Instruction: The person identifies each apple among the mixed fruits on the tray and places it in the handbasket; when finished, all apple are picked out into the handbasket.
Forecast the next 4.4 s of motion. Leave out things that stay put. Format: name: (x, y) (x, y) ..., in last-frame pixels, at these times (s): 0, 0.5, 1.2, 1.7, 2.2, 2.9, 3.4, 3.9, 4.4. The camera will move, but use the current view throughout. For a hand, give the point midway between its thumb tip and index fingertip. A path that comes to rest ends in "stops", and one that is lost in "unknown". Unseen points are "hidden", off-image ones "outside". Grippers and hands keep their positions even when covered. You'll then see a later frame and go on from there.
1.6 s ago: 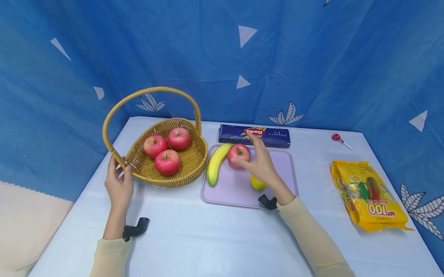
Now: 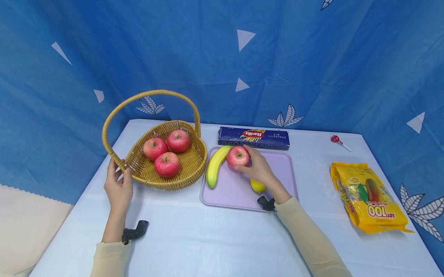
red apple: (238, 158) (239, 157) (239, 155) (247, 146) (242, 143) (199, 141) (187, 147) (184, 150) (184, 152)

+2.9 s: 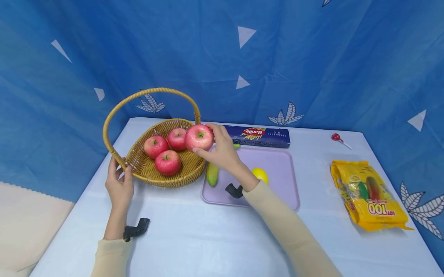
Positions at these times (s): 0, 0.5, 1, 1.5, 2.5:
red apple: (199, 139) (187, 144) (185, 148) (185, 150) (184, 153)
right hand: (198, 137) (186, 143) (184, 146) (184, 148) (183, 153)

